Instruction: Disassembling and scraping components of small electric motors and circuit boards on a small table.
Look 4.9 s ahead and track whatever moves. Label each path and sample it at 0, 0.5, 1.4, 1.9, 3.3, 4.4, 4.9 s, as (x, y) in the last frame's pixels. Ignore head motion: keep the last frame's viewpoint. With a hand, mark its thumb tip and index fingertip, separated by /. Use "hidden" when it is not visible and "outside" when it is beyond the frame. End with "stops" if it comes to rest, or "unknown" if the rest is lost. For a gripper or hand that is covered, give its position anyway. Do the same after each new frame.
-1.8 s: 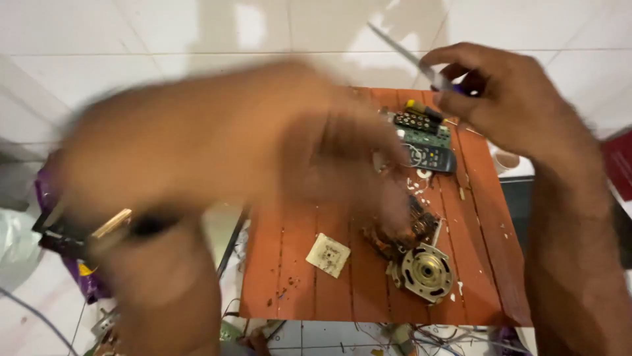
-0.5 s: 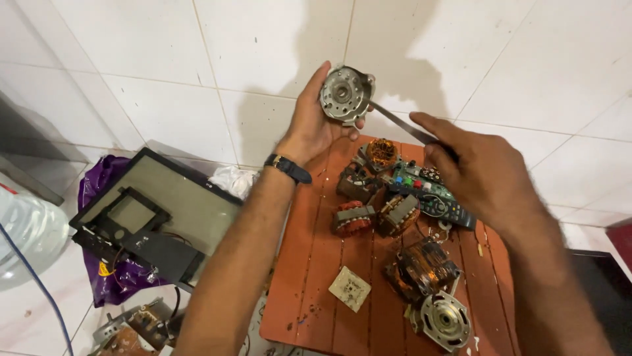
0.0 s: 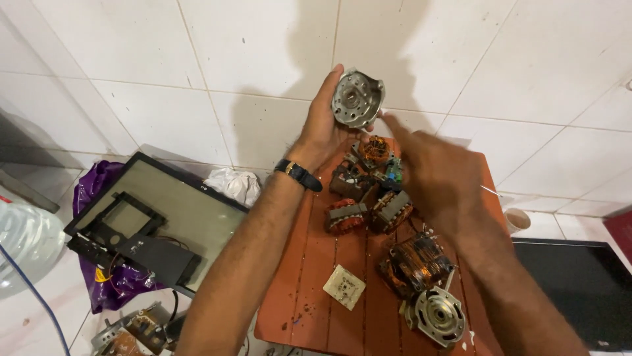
knife with purple handle: (387, 118) (384, 111) (381, 114) (379, 115) (436, 154) (464, 188) (453, 120)
silver perforated motor end cap: (357, 99) (353, 103) (349, 109) (345, 109) (346, 147) (324, 147) (324, 147)
square stator with copper windings: (373, 150) (373, 150) (373, 150) (373, 150) (373, 150) (377, 150) (376, 93)
left hand: (340, 71)/(378, 97) (334, 75)/(373, 95) (334, 75)/(370, 93) (328, 81)/(361, 93) (343, 131)/(341, 123) (383, 168)/(376, 136) (362, 76)/(389, 77)
right hand: (410, 145)/(388, 114) (411, 146)/(389, 109) (397, 156)/(375, 129) (399, 151)/(380, 121) (438, 166)/(432, 146) (455, 187)/(453, 172) (455, 134)/(450, 131)

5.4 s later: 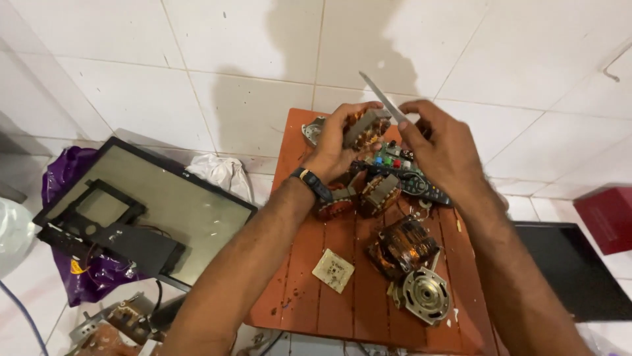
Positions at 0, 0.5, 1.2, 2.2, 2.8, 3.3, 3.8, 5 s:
knife with purple handle: (397, 115) (394, 124) (368, 122) (359, 119) (354, 128) (407, 105) (373, 112) (373, 110)
square stator with copper windings: (365, 129) (361, 133) (355, 137) stops
left hand: (364, 102)/(375, 108) (365, 109)/(371, 114) (357, 112)/(359, 106) (352, 112)/(358, 105) (350, 109)/(353, 106) (352, 110)/(358, 104) stops
right hand: (406, 126)/(400, 117) (404, 133)/(396, 118) (379, 129)/(384, 118) (372, 128)/(378, 120) (368, 134)/(375, 127) (408, 119)/(415, 112) (383, 116)/(388, 122) (381, 118)/(389, 122)

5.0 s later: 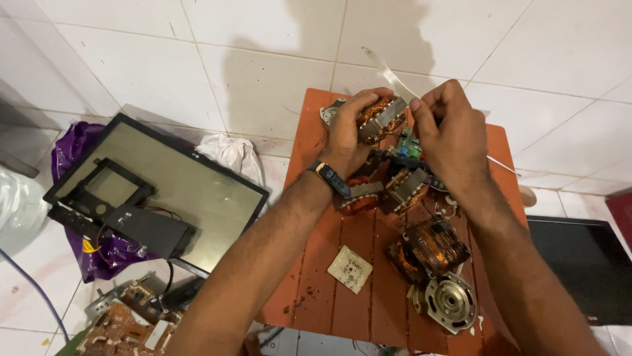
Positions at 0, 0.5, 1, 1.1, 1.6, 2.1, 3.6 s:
knife with purple handle: (405, 93) (395, 97) (392, 98) (382, 106) (386, 102) (377, 106) (463, 136)
square stator with copper windings: (381, 119) (379, 120) (379, 121) (378, 119) (376, 123) (380, 116) (364, 102)
left hand: (375, 92)/(386, 87) (385, 92)/(384, 89) (378, 95)/(382, 93) (377, 93)/(383, 88) (375, 98)/(386, 92) (373, 94)/(386, 88) (355, 80)/(373, 77)
right hand: (415, 103)/(423, 108) (398, 110)/(411, 114) (396, 111)/(407, 118) (394, 110)/(405, 116) (393, 114)/(406, 121) (383, 118)/(395, 120) (470, 141)/(473, 137)

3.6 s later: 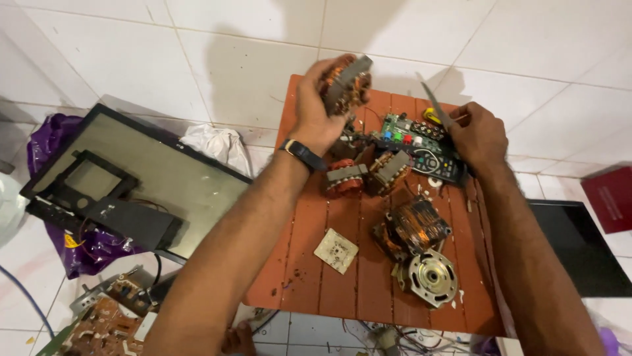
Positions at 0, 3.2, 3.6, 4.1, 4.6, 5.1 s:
knife with purple handle: (445, 120) (460, 143) stops
silver perforated motor end cap: (311, 95) (311, 95) (311, 95) (327, 98) (333, 86) (341, 69)
square stator with copper windings: (346, 85) (351, 116) (350, 113) (369, 110) stops
left hand: (336, 62)/(354, 60) (357, 91)/(355, 104) (342, 64)/(354, 62) (331, 104)/(326, 91) (330, 80)/(323, 93) (325, 55)/(333, 79)
right hand: (452, 124)/(455, 120) (414, 105)/(428, 57) (335, 138)/(351, 88) (354, 127)/(382, 98) (357, 116)/(378, 98) (363, 112)/(375, 103)

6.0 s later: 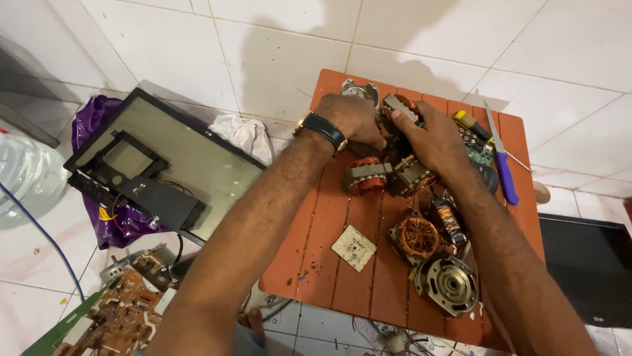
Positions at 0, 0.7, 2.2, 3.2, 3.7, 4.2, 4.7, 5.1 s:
stator with red windings: (368, 175) (368, 175) (373, 177) (378, 74) (380, 61) (376, 79) (378, 87) (374, 81)
dark motor with metal bracket: (367, 141) (362, 144) (349, 115) stops
left hand: (384, 141)/(360, 126) (401, 152)/(366, 100) (404, 184)/(384, 140) (387, 66)/(389, 57) (379, 58)/(390, 43) (382, 79)/(385, 67) (376, 85)/(376, 79) (372, 83)/(371, 77)
right hand: (395, 113)/(408, 114) (395, 116)/(406, 113) (390, 130)/(402, 114) (385, 126)/(402, 112) (384, 128)/(403, 113) (384, 127)/(402, 110) (382, 127)/(402, 109) (378, 133)/(387, 112)

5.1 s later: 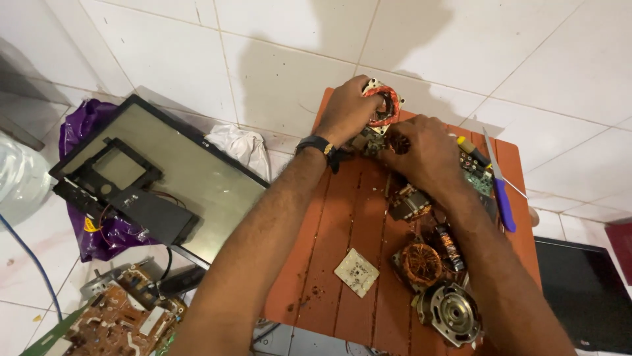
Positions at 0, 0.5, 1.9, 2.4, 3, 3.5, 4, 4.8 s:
stator with red windings: (381, 105) (369, 102) (340, 112) (335, 114) (326, 110) (326, 98) (359, 112) (355, 145)
dark motor with metal bracket: (363, 144) (355, 143) (353, 148) (335, 171) (337, 179) (352, 181) (361, 202) (361, 202)
left hand: (381, 108)/(379, 101) (371, 100)/(369, 94) (343, 108)/(347, 97) (339, 109)/(342, 101) (326, 104)/(331, 98) (329, 94)/(336, 82) (367, 116)/(381, 93) (367, 147)/(371, 127)
right hand: (383, 157)/(393, 136) (382, 146)/(380, 140) (359, 149)/(359, 138) (355, 163)/(350, 150) (346, 154)/(344, 144) (337, 147)/(342, 135) (379, 124)/(383, 110) (383, 130)/(380, 124)

